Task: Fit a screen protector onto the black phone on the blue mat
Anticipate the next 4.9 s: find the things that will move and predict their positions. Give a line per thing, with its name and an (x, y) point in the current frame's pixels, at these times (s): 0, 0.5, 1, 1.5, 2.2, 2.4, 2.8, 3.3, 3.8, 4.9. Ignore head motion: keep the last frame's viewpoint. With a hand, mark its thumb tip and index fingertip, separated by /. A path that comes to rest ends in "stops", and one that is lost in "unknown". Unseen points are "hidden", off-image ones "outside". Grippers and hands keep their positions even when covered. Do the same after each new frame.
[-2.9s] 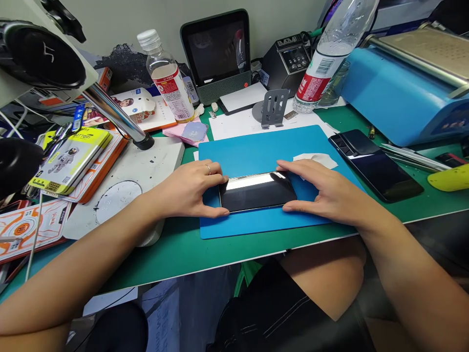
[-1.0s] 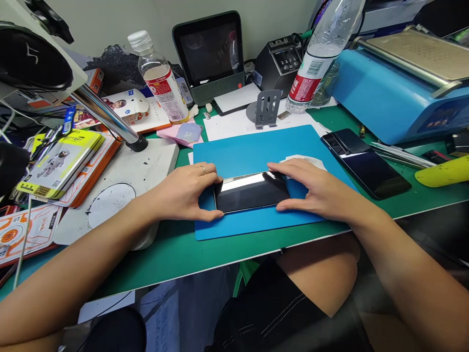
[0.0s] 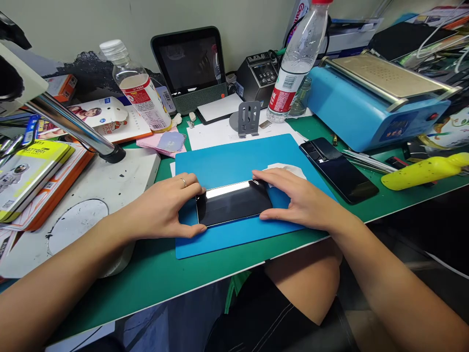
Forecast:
white cleaning wipe: (289, 170) (289, 170) (289, 170) (289, 170) (289, 170) (289, 170) (289, 170) (289, 170) (289, 170) (271, 172)
left hand: (205, 225)/(201, 200) (205, 227)/(202, 197) (204, 231)/(202, 193) (203, 208)/(201, 195) (207, 234)/(199, 196) (207, 233)/(199, 196) (207, 227)/(203, 196) (207, 230)/(205, 196) (208, 230)/(204, 198) (203, 226)/(200, 197)
right hand: (261, 216)/(250, 173) (261, 216)/(250, 172) (260, 212)/(250, 172) (259, 209)/(248, 172) (258, 211)/(247, 172) (258, 214)/(248, 173) (260, 213)/(249, 172) (261, 216)/(250, 173) (261, 213)/(250, 172) (274, 173)/(265, 168)

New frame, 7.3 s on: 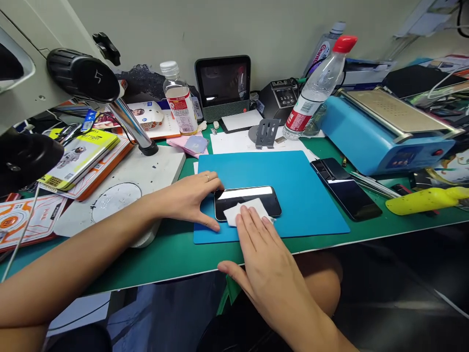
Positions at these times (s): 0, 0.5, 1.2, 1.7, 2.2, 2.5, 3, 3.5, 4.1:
white cleaning wipe: (245, 211) (245, 208) (233, 206) (234, 202) (237, 196) (254, 207) (253, 206) (267, 205) (260, 197)
left hand: (221, 233)/(222, 197) (223, 235)/(223, 198) (224, 225)/(223, 198) (223, 207)/(221, 197) (220, 212)/(218, 199) (224, 228)/(223, 198) (224, 233)/(223, 198) (224, 230)/(223, 197) (224, 226)/(221, 199)
right hand: (218, 266)/(237, 219) (210, 255)/(233, 207) (202, 263)/(216, 214) (215, 254)/(221, 217) (207, 238)/(229, 196) (230, 251)/(247, 208) (218, 246)/(243, 204) (238, 241)/(257, 204) (232, 229)/(252, 196)

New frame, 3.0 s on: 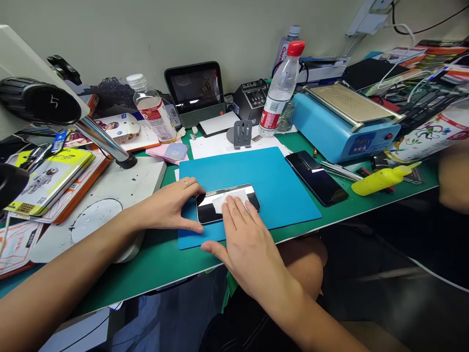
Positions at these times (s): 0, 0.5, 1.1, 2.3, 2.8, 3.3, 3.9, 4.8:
white cleaning wipe: (230, 201) (242, 199) (236, 193) (245, 190) (247, 187) (232, 190) (234, 200) (237, 196)
right hand: (199, 244)/(222, 201) (217, 237)/(235, 200) (211, 226)/(230, 193) (221, 222)/(240, 190) (227, 218)/(243, 187) (225, 231)/(224, 199) (224, 242)/(225, 205) (233, 230)/(228, 203)

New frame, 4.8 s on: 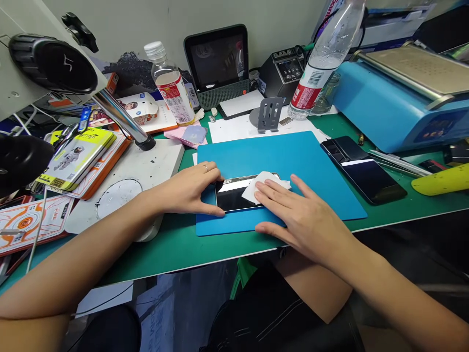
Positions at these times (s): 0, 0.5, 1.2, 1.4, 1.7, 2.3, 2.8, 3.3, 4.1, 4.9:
white cleaning wipe: (264, 187) (278, 183) (283, 197) (284, 190) (243, 191) (285, 198) (287, 197) (286, 199) (229, 182) (229, 181)
left hand: (226, 215)/(220, 187) (225, 215)/(220, 187) (227, 216)/(222, 188) (227, 216)/(221, 189) (229, 215)/(223, 188) (227, 215)/(221, 188) (227, 215)/(222, 188) (227, 215)/(223, 187) (223, 219)/(225, 176) (215, 190)/(226, 178)
right hand: (258, 224)/(253, 194) (271, 213)/(268, 186) (254, 237)/(271, 197) (248, 229)/(272, 192) (202, 243)/(230, 196) (268, 235)/(281, 200) (267, 231)/(283, 198) (261, 230)/(282, 199) (208, 221)/(221, 185) (200, 232)/(218, 182)

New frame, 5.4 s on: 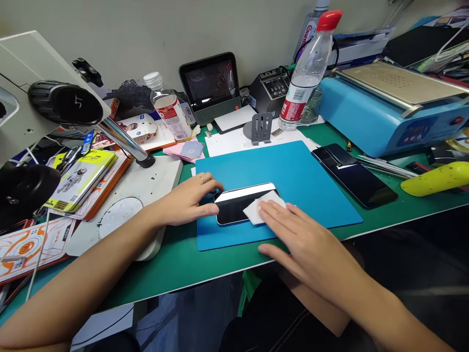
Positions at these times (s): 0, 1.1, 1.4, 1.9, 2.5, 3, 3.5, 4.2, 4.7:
white cleaning wipe: (264, 207) (268, 183) (269, 177) (274, 186) (226, 198) (260, 199) (226, 195) (263, 199) (219, 209)
left hand: (222, 208)/(224, 194) (217, 194)/(222, 187) (226, 232)/(227, 192) (228, 225)/(224, 195) (220, 232)/(223, 179) (207, 201)/(226, 177) (197, 190)/(222, 169) (200, 191)/(223, 172) (195, 188)/(222, 171)

